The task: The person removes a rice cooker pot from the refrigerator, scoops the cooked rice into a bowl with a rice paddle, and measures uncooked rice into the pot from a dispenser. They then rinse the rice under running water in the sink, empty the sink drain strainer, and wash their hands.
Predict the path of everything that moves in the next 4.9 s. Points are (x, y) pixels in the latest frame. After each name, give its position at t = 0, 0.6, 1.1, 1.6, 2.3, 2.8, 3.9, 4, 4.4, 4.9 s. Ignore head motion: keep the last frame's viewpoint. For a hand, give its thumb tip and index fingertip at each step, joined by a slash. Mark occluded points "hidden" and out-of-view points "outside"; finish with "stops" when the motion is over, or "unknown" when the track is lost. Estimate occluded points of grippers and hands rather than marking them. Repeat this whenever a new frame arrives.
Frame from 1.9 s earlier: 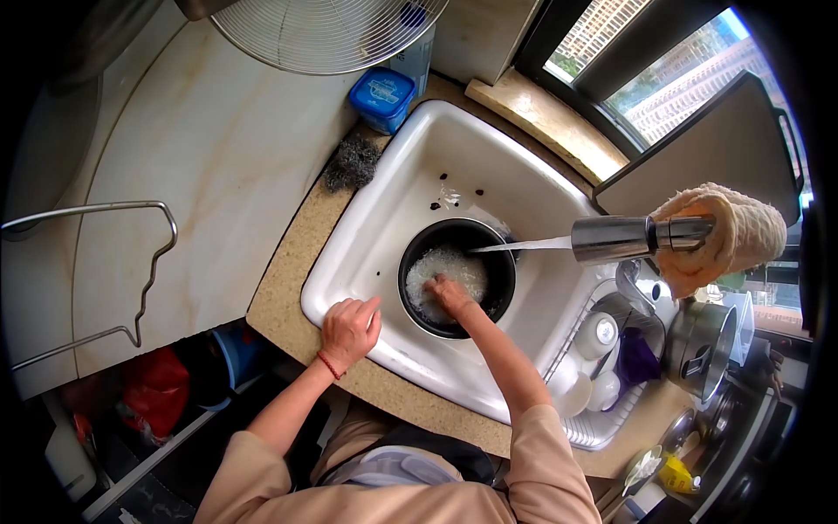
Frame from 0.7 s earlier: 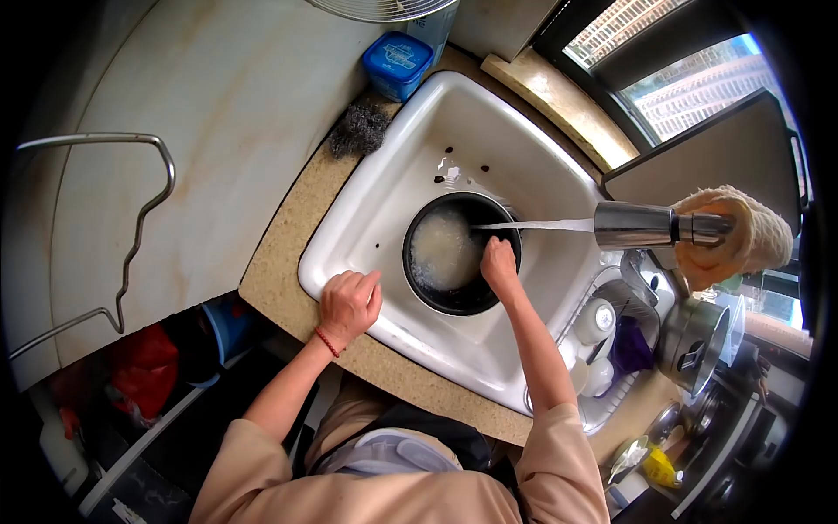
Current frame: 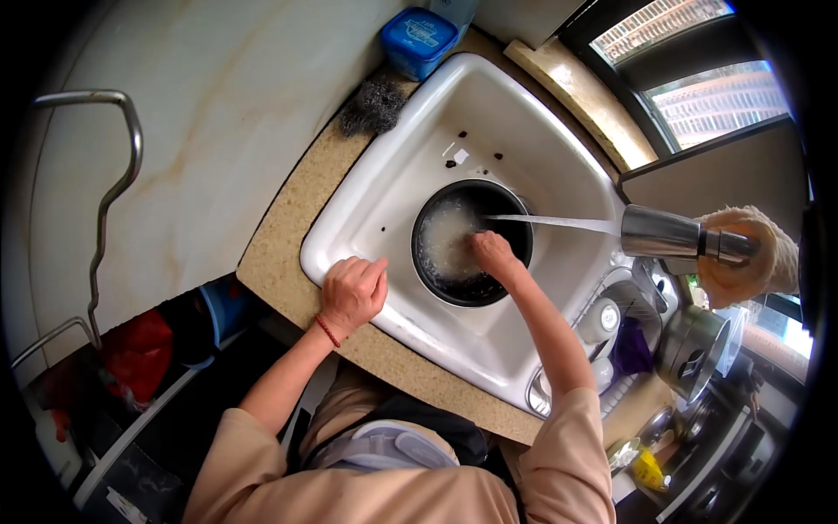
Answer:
black rice cooker pot: (471, 242) (471, 242) (471, 242) (471, 242) (471, 242) (470, 242) (593, 453) (606, 461) (631, 437) (641, 411)
left hand: (381, 274)/(383, 262) (381, 274)/(384, 264) (382, 275)/(388, 266) (384, 276)/(390, 267) (390, 272)/(389, 240) (424, 249)/(426, 243) (532, 439)/(540, 422) (562, 448)/(567, 436) (618, 439)/(617, 438) (625, 416)/(623, 413)
right hand: (470, 246)/(474, 251) (431, 220)/(429, 213) (430, 259)/(425, 246) (438, 273)/(435, 271) (531, 277)/(527, 266) (685, 264)/(674, 273) (594, 491)/(622, 457) (597, 509)/(615, 475) (554, 501)/(553, 494) (533, 498)/(535, 495)

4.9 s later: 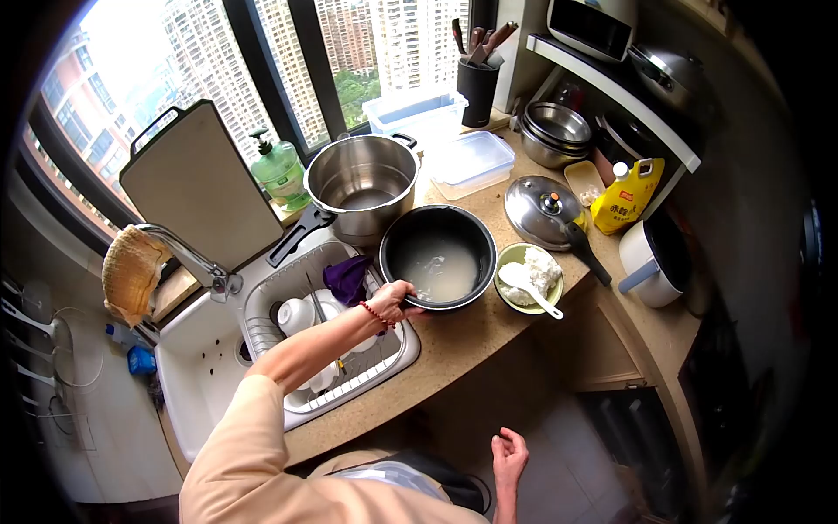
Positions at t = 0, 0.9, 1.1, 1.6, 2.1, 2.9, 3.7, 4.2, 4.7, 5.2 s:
black rice cooker pot: (437, 258) (400, 277) stops
round metal drain strainer: (254, 347) (254, 347) (254, 347) (254, 347) (254, 347) (254, 347) (254, 347) (253, 348) (239, 354) (203, 458)
left hand: (414, 293)/(415, 294) (193, 438)/(187, 434) (194, 438)/(188, 433) (195, 439)/(191, 434) (194, 440)/(192, 435) (194, 441)/(193, 436) (193, 440)/(192, 436) (194, 441)/(191, 436) (193, 441)/(190, 437) (211, 485)/(200, 479)
right hand: (495, 438)/(502, 431) (239, 421)/(233, 414) (252, 412)/(249, 412) (268, 375)/(267, 374) (209, 377)/(200, 369) (223, 413)/(217, 411) (251, 338)/(248, 334) (249, 351)/(250, 347) (237, 356)/(237, 352) (200, 461)/(195, 459)

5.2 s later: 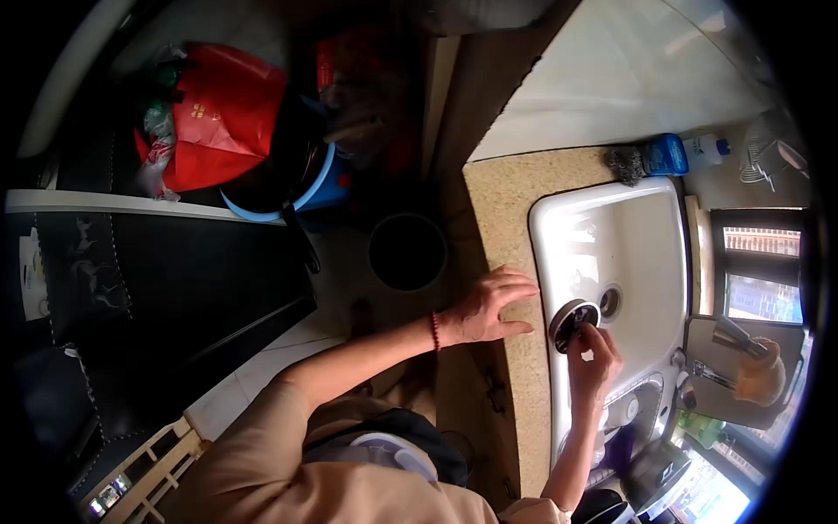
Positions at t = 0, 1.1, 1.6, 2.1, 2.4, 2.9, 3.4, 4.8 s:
round metal drain strainer: (574, 325) (405, 261) (391, 265) (356, 285) (360, 289) (336, 255) (326, 270) (335, 279)
left hand: (528, 328)/(536, 290) (408, 271)/(406, 245) (381, 275)/(396, 252) (323, 275)/(378, 251) (322, 293)/(375, 254) (308, 267)/(346, 227) (288, 284)/(345, 235) (307, 289)/(347, 247)
right hand: (579, 338)/(583, 325) (427, 276)/(425, 266) (434, 273)/(432, 267) (374, 288)/(365, 274) (379, 293)/(374, 286) (390, 302)/(392, 298) (336, 298)/(344, 275) (343, 298)/(349, 297)

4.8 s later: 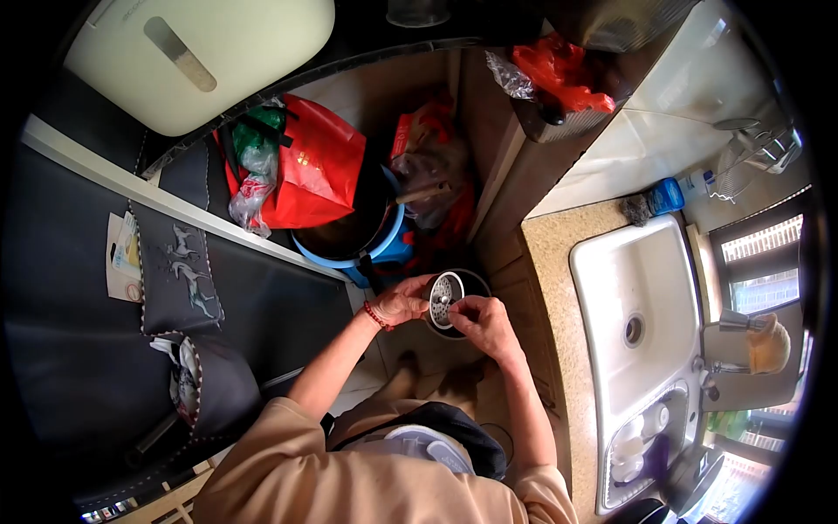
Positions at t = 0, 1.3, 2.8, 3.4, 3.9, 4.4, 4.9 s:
round metal drain strainer: (445, 300) (441, 300) (652, 326) (629, 328) stops
left hand: (427, 306)/(450, 278) (430, 310)/(447, 278) (617, 313)/(619, 288) (612, 308)/(616, 286) (613, 309)/(618, 287) (607, 312)/(613, 292) (704, 309)/(706, 304)
right hand: (454, 313)/(456, 313) (444, 318)/(446, 306) (651, 325)/(652, 325) (629, 330)/(628, 333) (654, 324)/(658, 325) (697, 343)/(699, 347) (712, 312)/(709, 311)

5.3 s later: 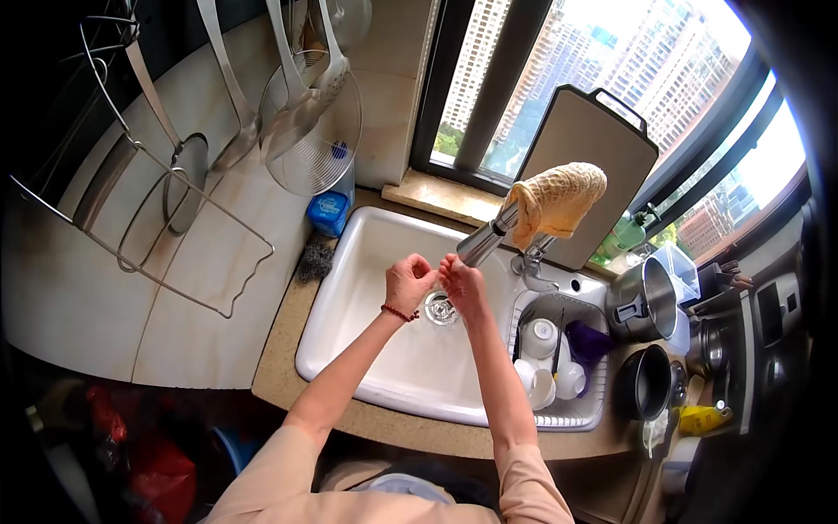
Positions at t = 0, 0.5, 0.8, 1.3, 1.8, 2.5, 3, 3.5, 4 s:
left hand: (432, 272)/(429, 271) (387, 369)/(380, 356) (387, 366)/(379, 351) (384, 365)/(374, 341) unknown
right hand: (454, 262)/(448, 256) (441, 249)/(426, 244) (451, 259)/(436, 250) (448, 258)/(432, 252) (449, 269)/(437, 271) (449, 264)/(442, 271) (451, 294)/(441, 295) (447, 350)/(444, 344) (554, 262)/(550, 270)

